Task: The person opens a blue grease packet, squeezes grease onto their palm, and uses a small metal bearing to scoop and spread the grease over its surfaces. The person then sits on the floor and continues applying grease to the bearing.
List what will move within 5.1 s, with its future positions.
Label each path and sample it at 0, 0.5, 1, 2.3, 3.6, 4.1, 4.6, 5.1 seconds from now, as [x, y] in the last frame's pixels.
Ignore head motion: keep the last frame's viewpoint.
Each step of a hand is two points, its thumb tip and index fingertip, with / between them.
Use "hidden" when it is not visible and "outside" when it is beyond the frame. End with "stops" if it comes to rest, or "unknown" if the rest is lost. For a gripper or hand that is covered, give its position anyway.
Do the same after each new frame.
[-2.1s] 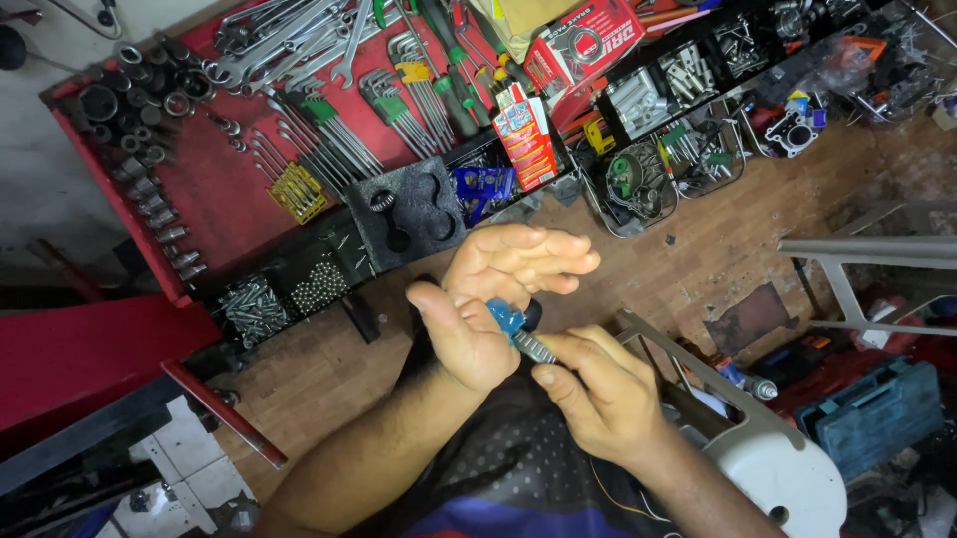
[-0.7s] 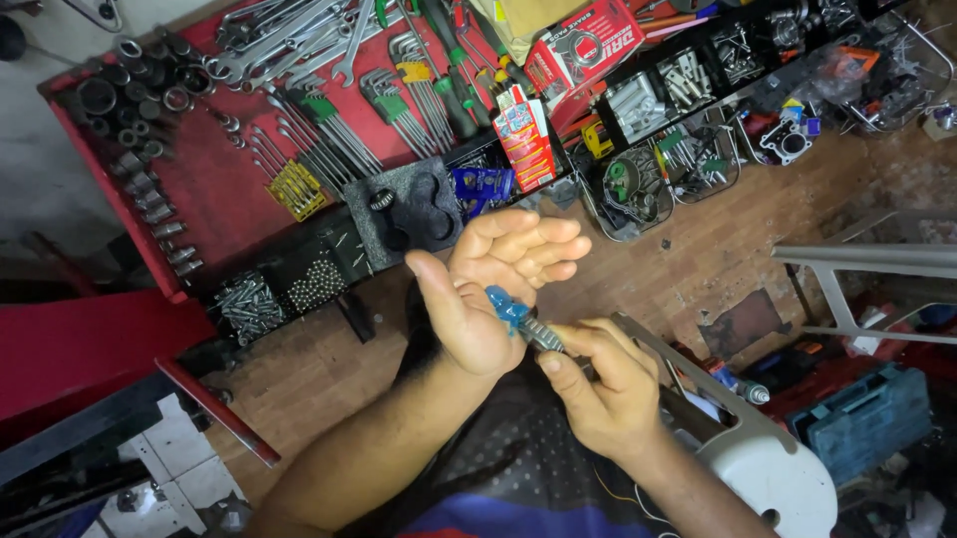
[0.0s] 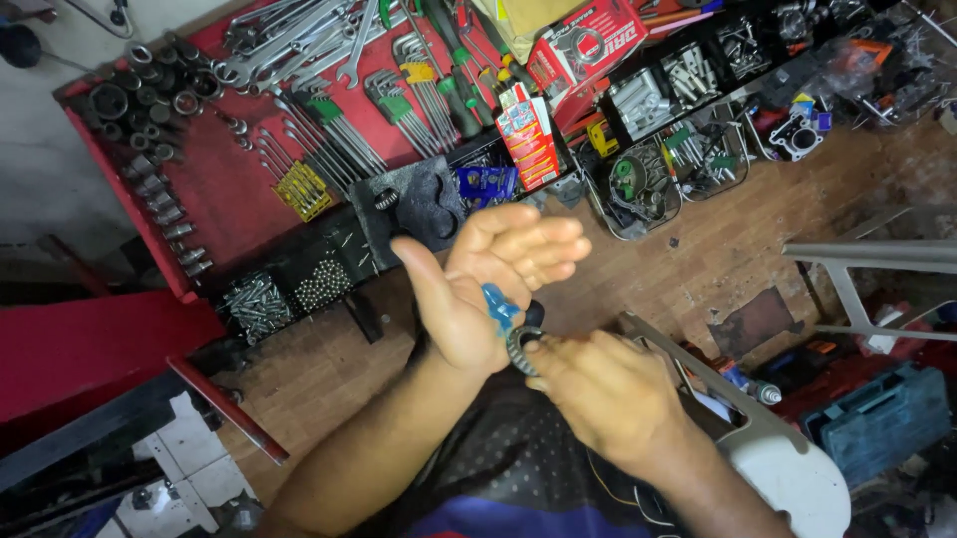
small metal roller bearing: [525, 350] [547, 334] [530, 328] [530, 327] [539, 335] [547, 316] [546, 308] [527, 336]
left hand: [397, 255]/[532, 218] [411, 250]/[552, 210] [392, 252]/[516, 206] [392, 245]/[510, 194] [403, 233]/[534, 183] [415, 231]/[545, 185] [408, 231]/[524, 181] [404, 234]/[530, 191]
right hand: [539, 380]/[534, 349] [573, 345]/[558, 323] [539, 352]/[535, 323] [541, 352]/[539, 316] [560, 353]/[547, 328] [565, 336]/[551, 308] [563, 328]/[556, 303] [532, 364]/[537, 332]

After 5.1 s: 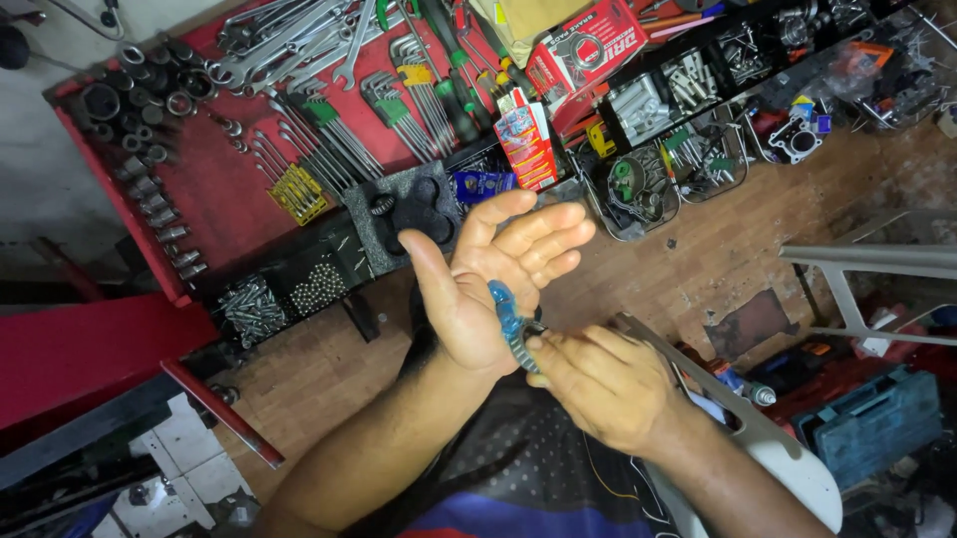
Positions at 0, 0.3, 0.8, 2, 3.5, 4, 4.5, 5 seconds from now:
small metal roller bearing: [526, 345] [537, 343] [537, 325] [529, 347] [534, 337] [539, 350] [557, 331] [544, 342]
left hand: [402, 242]/[530, 199] [398, 246]/[552, 206] [392, 249]/[544, 202] [416, 236]/[551, 205] [409, 217]/[519, 190] [411, 233]/[536, 173] [431, 240]/[557, 183] [435, 236]/[560, 180]
right hand: [531, 373]/[536, 341] [558, 365]/[544, 331] [554, 347]/[547, 320] [544, 368]/[533, 352] [550, 364]/[538, 346] [553, 373]/[544, 344] [570, 349]/[562, 319] [560, 361]/[547, 336]

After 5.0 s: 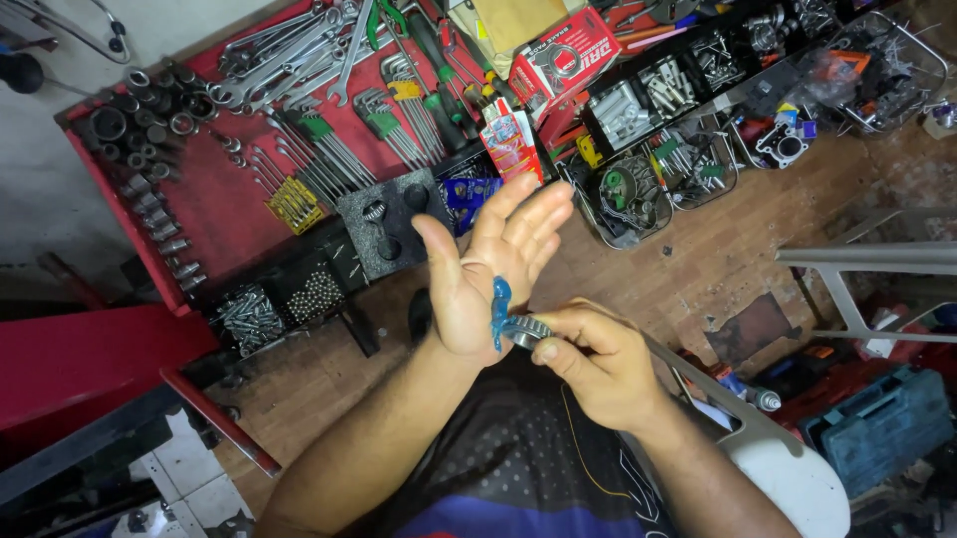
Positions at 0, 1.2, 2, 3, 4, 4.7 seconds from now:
small metal roller bearing: [526, 330] [515, 346] [523, 336] [530, 331] [633, 338] [769, 366]
left hand: [416, 227]/[533, 173] [382, 262]/[479, 188] [401, 256]/[526, 181] [404, 254]/[519, 193] [561, 256]/[667, 203] [691, 266]/[783, 237]
right hand: [542, 347]/[530, 325] [521, 369]/[522, 336] [547, 345]/[535, 326] [542, 364]/[532, 348] [658, 349]/[640, 331] [775, 393]/[766, 360]

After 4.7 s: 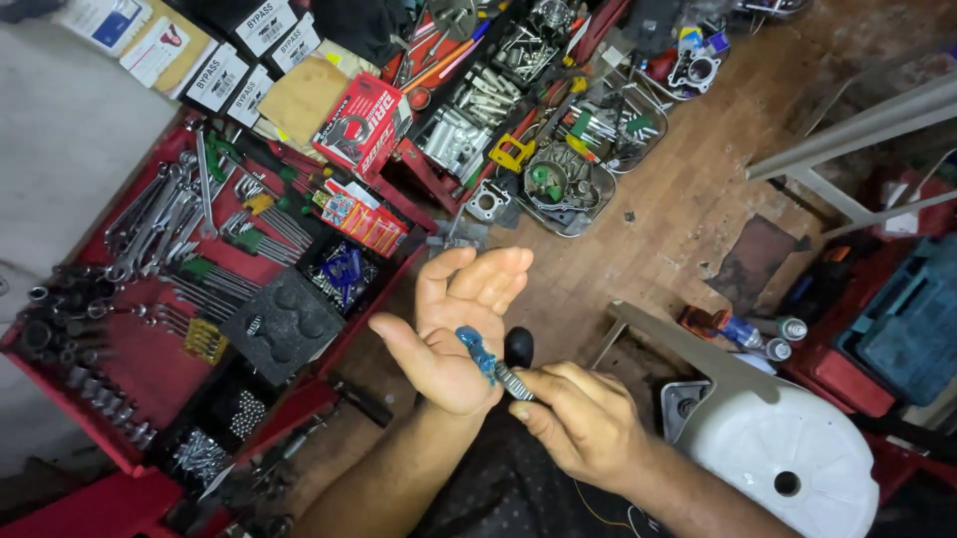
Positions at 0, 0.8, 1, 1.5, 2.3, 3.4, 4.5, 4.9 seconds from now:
small metal roller bearing: [513, 383] [726, 396] [777, 445] [759, 447] [586, 408] [756, 351] [801, 345] [821, 144]
white plastic stool: [766, 448] [766, 448] [752, 448] [717, 446] [541, 435] [490, 423] stops
left hand: [373, 324]/[468, 255] [341, 322]/[384, 288] [319, 326]/[405, 299] [183, 387]/[283, 353] [26, 424]/[139, 386] [304, 422]/[396, 371] [417, 285]/[515, 263] [286, 268]/[410, 219]
right hand: [518, 411]/[515, 375] [729, 414]/[725, 398] [794, 452]/[787, 442] [781, 442]/[754, 432] [602, 417]/[593, 406] [780, 368]/[768, 348] [828, 355]/[819, 357] [857, 152]/[822, 144]

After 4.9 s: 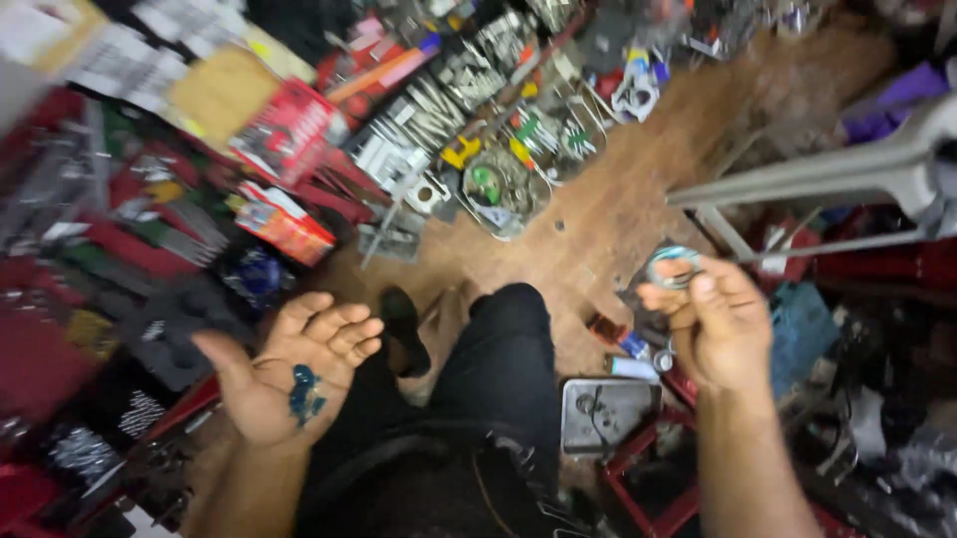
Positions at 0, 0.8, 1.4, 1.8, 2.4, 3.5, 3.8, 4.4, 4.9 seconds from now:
small metal roller bearing: [674, 269] [415, 355] [409, 430] [407, 427] [391, 457] [377, 450] [392, 454] [384, 449] [383, 468]
left hand: [203, 345]/[329, 301] [170, 419]/[252, 356] [260, 469]/[360, 376] [262, 455]/[337, 366] [247, 465]/[327, 375] [242, 463]/[336, 378] [253, 460]/[341, 366] [250, 479]/[328, 393] [250, 492]/[339, 405]
right hand: [693, 286]/[677, 265] [435, 357]/[421, 344] [424, 435]/[411, 422] [423, 439]/[415, 421] [401, 470]/[395, 446] [386, 465]/[383, 448] [407, 456]/[398, 443] [393, 460]/[388, 444] [391, 484]/[385, 459]

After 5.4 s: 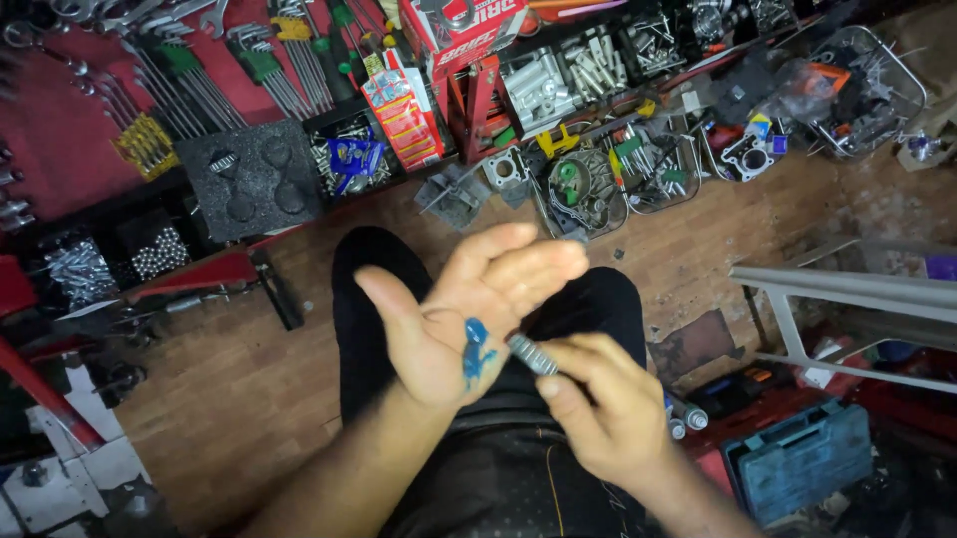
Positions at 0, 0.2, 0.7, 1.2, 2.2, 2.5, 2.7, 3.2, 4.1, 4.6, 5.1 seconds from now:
small metal roller bearing: [532, 356] [520, 364] [520, 340] [511, 389] [517, 383] [519, 363] [515, 376] [499, 395] [528, 377] [504, 376] [507, 379]
left hand: [362, 284]/[526, 231] [381, 297]/[545, 222] [362, 294]/[495, 204] [374, 369]/[522, 256] [373, 322]/[536, 240] [360, 309]/[502, 228] [365, 318]/[508, 237] [369, 341]/[512, 256] [325, 307]/[477, 238] [341, 347]/[469, 238] [362, 315]/[502, 221]
right hand: [544, 381]/[536, 352] [542, 380]/[525, 362] [541, 364]/[533, 344] [514, 413]/[512, 377] [537, 395]/[519, 375] [536, 383]/[523, 360] [528, 399]/[517, 369] [498, 418]/[501, 379] [544, 408]/[541, 372] [508, 410]/[509, 377] [519, 401]/[513, 372]

